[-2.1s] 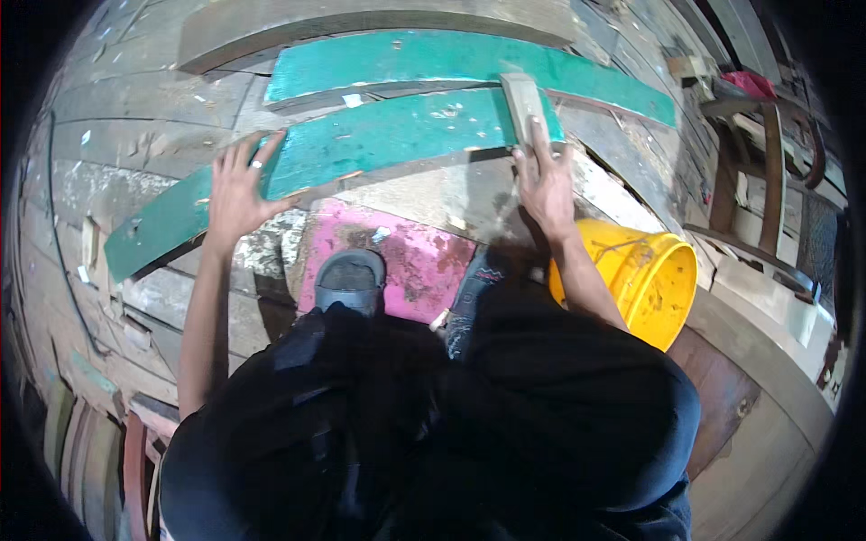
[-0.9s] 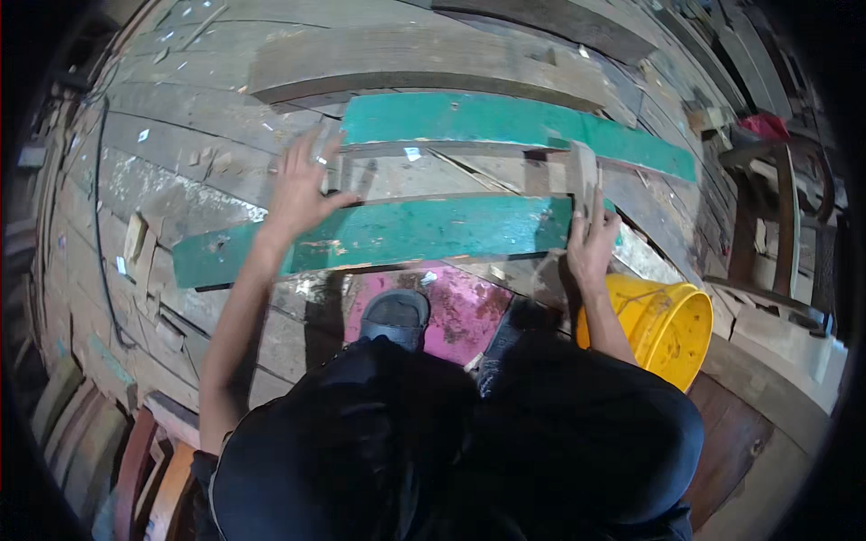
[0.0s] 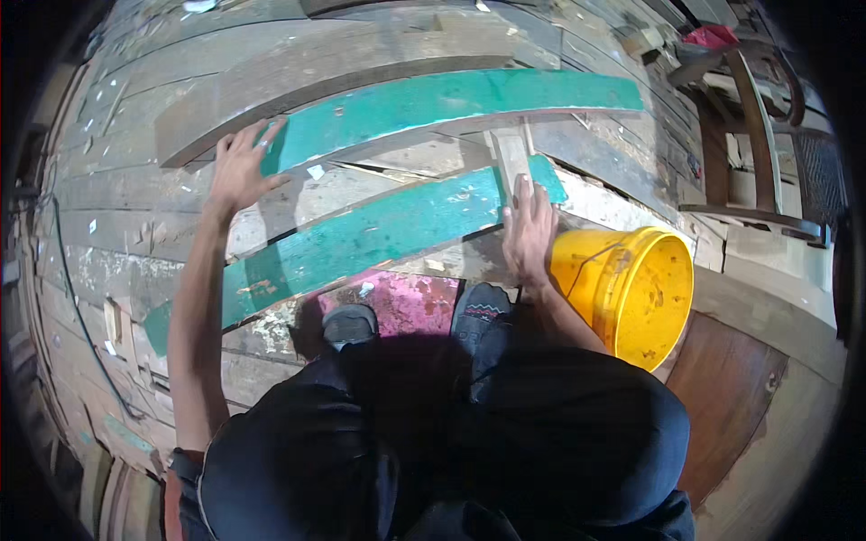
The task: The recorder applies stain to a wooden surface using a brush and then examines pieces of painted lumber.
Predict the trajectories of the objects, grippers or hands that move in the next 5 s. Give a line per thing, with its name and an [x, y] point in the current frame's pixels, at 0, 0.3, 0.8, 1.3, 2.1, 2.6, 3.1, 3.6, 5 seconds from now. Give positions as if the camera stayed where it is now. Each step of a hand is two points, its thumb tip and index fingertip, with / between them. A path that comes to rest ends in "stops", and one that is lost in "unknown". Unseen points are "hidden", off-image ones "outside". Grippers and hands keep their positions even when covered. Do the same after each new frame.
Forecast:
curved green wooden plank: [372, 234] [372, 234] [372, 234] [372, 234] [372, 234] [373, 223] [336, 238] [323, 236] [347, 223]
curved green wooden plank: [467, 95] [344, 118] [312, 156] [323, 134] [321, 131] [313, 126] stops
short bare wooden block: [514, 166] [528, 159] [522, 168] [524, 160] [525, 139] [523, 123] [531, 124] [517, 122] [520, 126]
left hand: [275, 181]/[278, 120] [154, 259]/[138, 212] [232, 244]/[221, 179] [263, 194]/[262, 146] [301, 163]/[291, 127] [376, 263]/[365, 199] [365, 274]/[366, 213] [359, 270]/[354, 215] [342, 270]/[342, 217]
right hand: [507, 209]/[524, 177] [516, 197]/[537, 169] [520, 205]/[539, 175] [516, 196]/[535, 169] [518, 172]/[533, 143] [520, 156]/[533, 124] [523, 156]/[534, 126] [519, 155]/[530, 126] [509, 167]/[526, 136]

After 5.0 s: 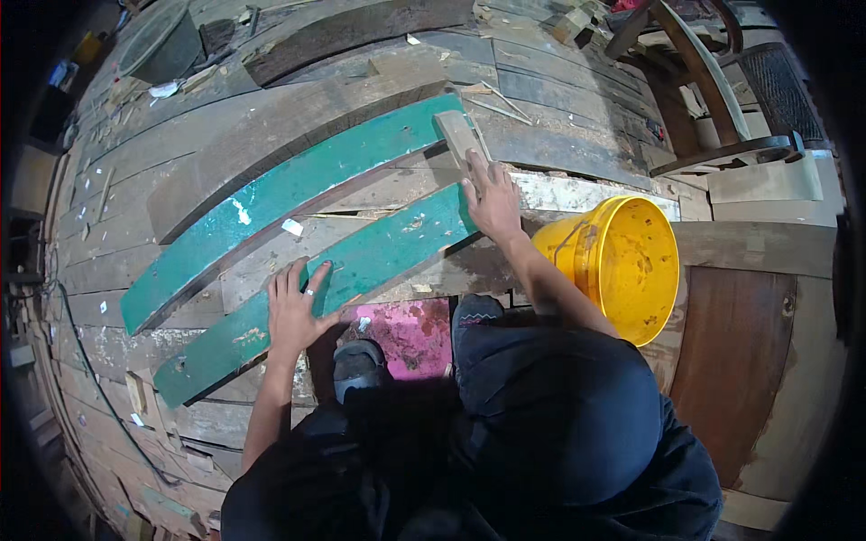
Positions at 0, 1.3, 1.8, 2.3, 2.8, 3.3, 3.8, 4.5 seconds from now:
curved green wooden plank: [287, 189] [287, 189] [287, 189] [287, 189] [287, 189] [292, 192] [299, 207] [294, 220]
short bare wooden block: [463, 145] [458, 148] [462, 147] [460, 148] [458, 149] [509, 160] [514, 173] [514, 173]
left hand: [338, 313]/[326, 265] [345, 314]/[330, 265] [339, 313]/[326, 265] [336, 312]/[325, 265] [335, 304]/[320, 262] [241, 237]/[223, 195] [251, 257]/[226, 229] [278, 327]/[252, 286]
right hand: [466, 185]/[474, 152] [468, 188]/[473, 155] [467, 187]/[472, 155] [466, 187]/[472, 154] [468, 189]/[473, 158] [507, 180]/[524, 163] [434, 216]/[433, 188] [425, 262]/[409, 208]

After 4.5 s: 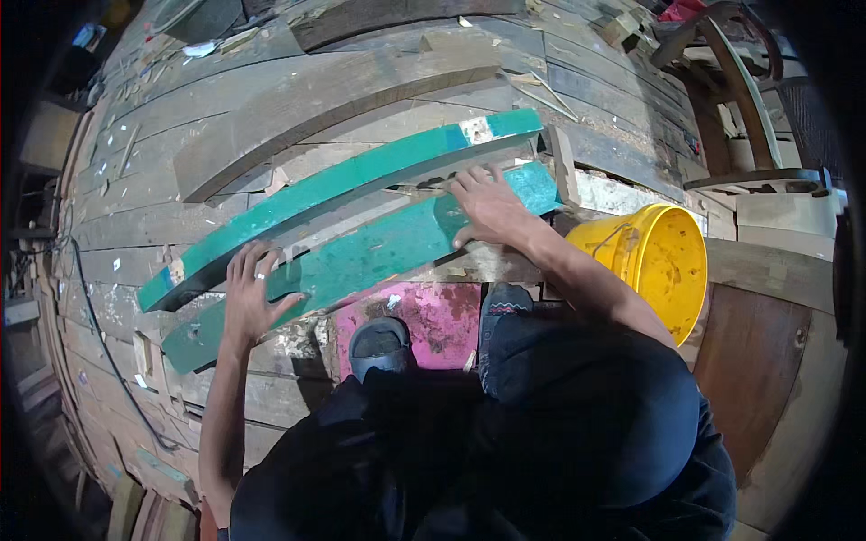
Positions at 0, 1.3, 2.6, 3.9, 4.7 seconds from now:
short bare wooden block: [560, 164] [560, 164] [562, 163] [533, 155] [531, 147]
left hand: [300, 298]/[276, 253] [284, 319]/[264, 282] [219, 289]/[200, 262] [160, 349]/[162, 360] [159, 335]/[144, 334]
right hand: [459, 244]/[448, 188] [477, 233]/[464, 192] [560, 169]/[576, 169] [550, 160]/[544, 140] [548, 160]/[541, 138]

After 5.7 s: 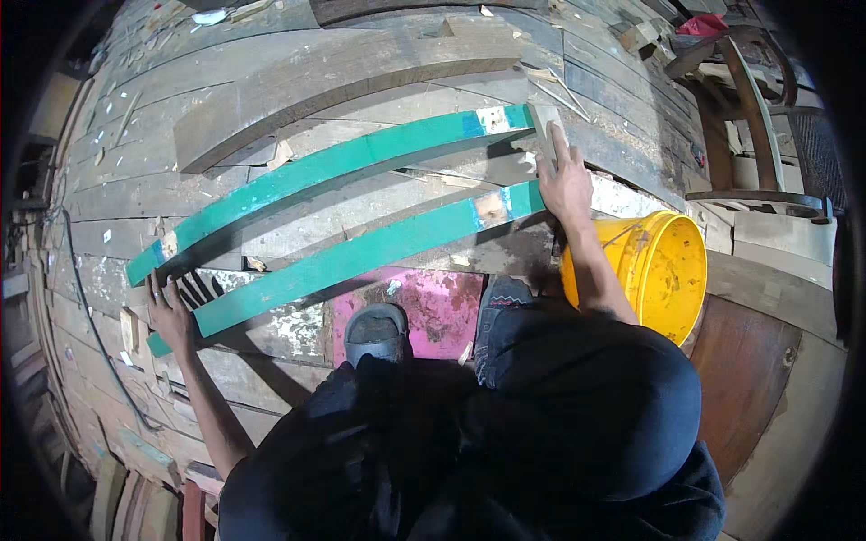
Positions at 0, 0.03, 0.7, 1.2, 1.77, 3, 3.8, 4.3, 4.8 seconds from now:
curved green wooden plank: [356, 256] [356, 256] [361, 253] [360, 252] [368, 231] [362, 242] [369, 239] [349, 237] [354, 240]
short bare wooden block: [548, 139] [548, 139] [580, 148] [553, 134] [503, 142] [510, 144] [518, 142] stops
left hand: [167, 280]/[153, 268] [168, 280]/[153, 268] [151, 342]/[145, 342] [151, 330]/[160, 328] [155, 313]/[162, 314] [163, 305]/[164, 313] [166, 303]/[163, 309] [174, 296]/[157, 299] [243, 234]/[210, 215]
right hand: [543, 159]/[555, 123] [543, 158]/[555, 122] [555, 155]/[563, 126] [547, 156]/[562, 124] [503, 170]/[520, 134] [506, 176]/[522, 133] [513, 172]/[525, 132] [516, 165]/[522, 127] [516, 157]/[522, 122]

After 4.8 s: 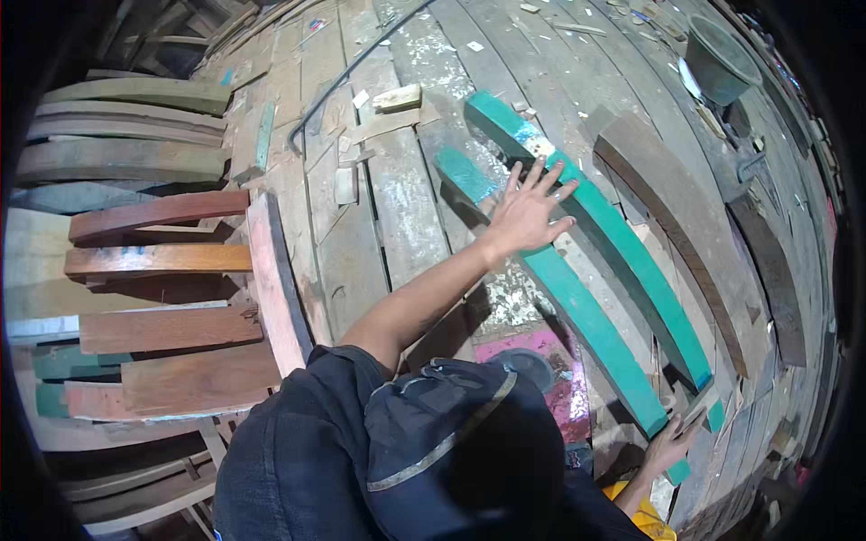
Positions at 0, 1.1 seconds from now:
right hand: [682, 416]/[706, 407] [695, 435]/[707, 421]

